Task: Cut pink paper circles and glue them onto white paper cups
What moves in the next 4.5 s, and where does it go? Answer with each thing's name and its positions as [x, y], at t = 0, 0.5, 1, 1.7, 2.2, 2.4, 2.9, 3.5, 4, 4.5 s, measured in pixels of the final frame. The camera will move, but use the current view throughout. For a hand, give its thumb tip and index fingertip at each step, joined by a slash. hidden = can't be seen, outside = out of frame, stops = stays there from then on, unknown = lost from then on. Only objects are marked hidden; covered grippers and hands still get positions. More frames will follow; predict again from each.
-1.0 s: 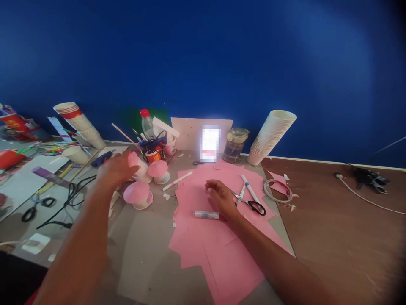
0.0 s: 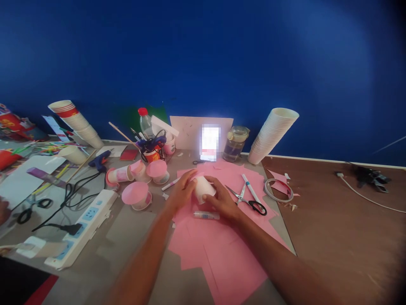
white paper cup: [204, 190] [205, 188] [208, 191] [205, 191] [205, 199] [206, 200] [209, 203] [212, 210] [205, 200] [205, 192]
pink paper circle: [195, 184] [200, 177] [205, 178] [202, 176] [209, 182] [210, 183] [212, 185] [217, 185] [221, 179] [223, 175]
left hand: [195, 179]/[198, 170] [194, 182]/[198, 169] [202, 198]/[207, 179] [199, 185]/[202, 179] [200, 186]/[205, 183] [202, 187]/[205, 183] [206, 192]/[208, 186] [209, 205]/[207, 184] [205, 206]/[207, 186] [208, 200]/[204, 181]
right hand: [204, 195]/[203, 178] [206, 194]/[206, 178] [204, 197]/[207, 178] [213, 190]/[212, 175] [215, 185]/[210, 181] [216, 186]/[210, 183] [221, 183]/[215, 181] [225, 177]/[220, 178] [229, 175]/[227, 173] [229, 176]/[231, 170]

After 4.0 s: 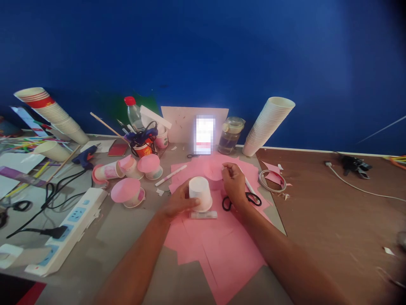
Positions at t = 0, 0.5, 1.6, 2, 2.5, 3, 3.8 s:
pink paper circle: [216, 172] [218, 168] [208, 172] [202, 178] [197, 183] stops
left hand: [200, 200]/[201, 180] [204, 195]/[198, 175] [203, 194]/[201, 176] [205, 191]/[203, 182] [200, 194]/[201, 181] [203, 193]/[201, 178] [203, 196]/[190, 171]
right hand: [224, 168]/[222, 166] [224, 169]/[226, 163] [219, 176]/[215, 173] [213, 185]/[208, 181] [203, 192]/[198, 189] [206, 194]/[205, 175] [200, 188]/[194, 176]

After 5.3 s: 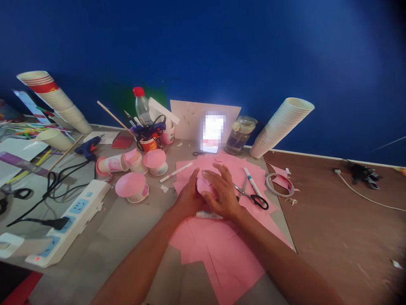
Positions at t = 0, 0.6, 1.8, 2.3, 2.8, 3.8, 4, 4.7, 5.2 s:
white paper cup: [206, 196] [205, 195] hidden hidden hidden hidden hidden hidden [220, 189]
pink paper circle: [206, 184] [206, 183] [205, 184] [205, 183] [205, 183] [210, 185] [210, 186] [212, 186] [225, 174]
right hand: [204, 192]/[202, 175] [204, 190]/[201, 174] [203, 186]/[199, 181] [202, 186]/[199, 182] [203, 186]/[199, 180] [219, 172]/[215, 173] [214, 174]/[217, 180] [215, 174]/[221, 179] [226, 166]/[226, 171]

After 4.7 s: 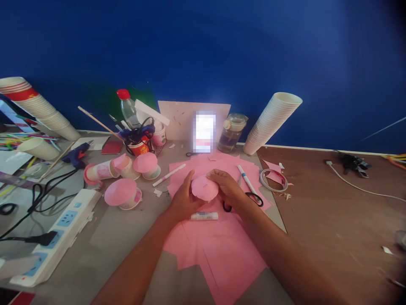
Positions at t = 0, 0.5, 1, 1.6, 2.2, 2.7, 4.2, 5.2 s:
white paper cup: hidden [213, 190] [206, 199] [198, 183] [195, 181] stops
pink paper circle: [204, 188] [217, 174] [205, 183] [220, 168] [219, 169] [216, 170] stops
white glue stick: [204, 216] [204, 216] [204, 216] [204, 216] [204, 216] [204, 216] [218, 192] [215, 201]
left hand: [205, 201]/[193, 170] [204, 204]/[196, 170] [209, 202]/[206, 179] [199, 194]/[193, 173] [196, 191]/[190, 169] [195, 193]/[191, 171] [202, 207]/[192, 187] [211, 210]/[205, 206]
right hand: [207, 175]/[213, 179] [218, 166]/[218, 172] [212, 170]/[215, 174] [229, 160]/[228, 163] [222, 169]/[219, 168] [223, 170]/[217, 168] [224, 197]/[219, 191] [229, 193]/[220, 195]

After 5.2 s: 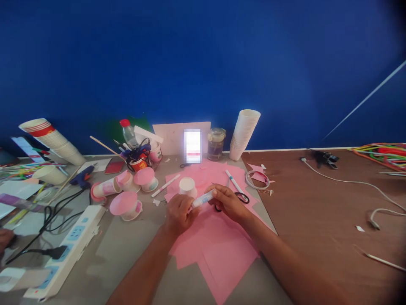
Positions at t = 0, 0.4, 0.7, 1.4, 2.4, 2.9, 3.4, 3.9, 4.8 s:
white glue stick: [203, 199] [203, 200] [206, 202] [205, 201] [202, 207] [194, 209] [193, 208] [199, 211] [205, 211]
left hand: [199, 207]/[196, 205] [198, 207]/[194, 208] [201, 211]/[197, 210] [193, 202]/[189, 215] [195, 207]/[192, 214] [189, 204]/[195, 205] [189, 203]/[191, 203] [198, 210]/[201, 204] [206, 211]/[208, 204]
right hand: [212, 191]/[207, 194] [212, 192]/[206, 197] [207, 199]/[209, 204] [207, 206]/[204, 202] [204, 210]/[203, 207] [196, 211]/[195, 221] [193, 210]/[195, 208] [202, 218]/[199, 222] [201, 214]/[199, 213]

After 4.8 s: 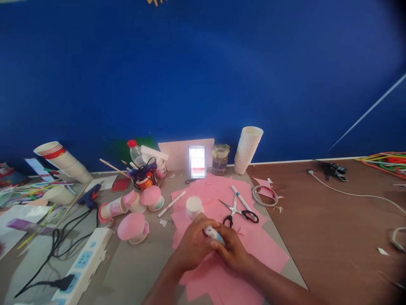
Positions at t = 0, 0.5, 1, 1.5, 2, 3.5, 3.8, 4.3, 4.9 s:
white glue stick: [215, 236] [213, 242] [213, 240] [209, 232] [208, 237] [212, 236] [214, 233] [213, 230] [220, 218]
left hand: [217, 239]/[218, 229] [213, 236]/[221, 236] [210, 230]/[217, 234] [207, 229]/[214, 228] [171, 221]/[174, 213] [167, 201]/[172, 208] [187, 211]/[184, 201] [200, 219]/[188, 198] [199, 219]/[194, 203]
right hand: [212, 240]/[209, 238] [218, 243]/[211, 248] [214, 238]/[213, 251] [210, 237]/[206, 247] [204, 242]/[201, 243] [211, 238]/[203, 235] [214, 232]/[204, 231] [214, 230]/[203, 230] [223, 216]/[213, 212]

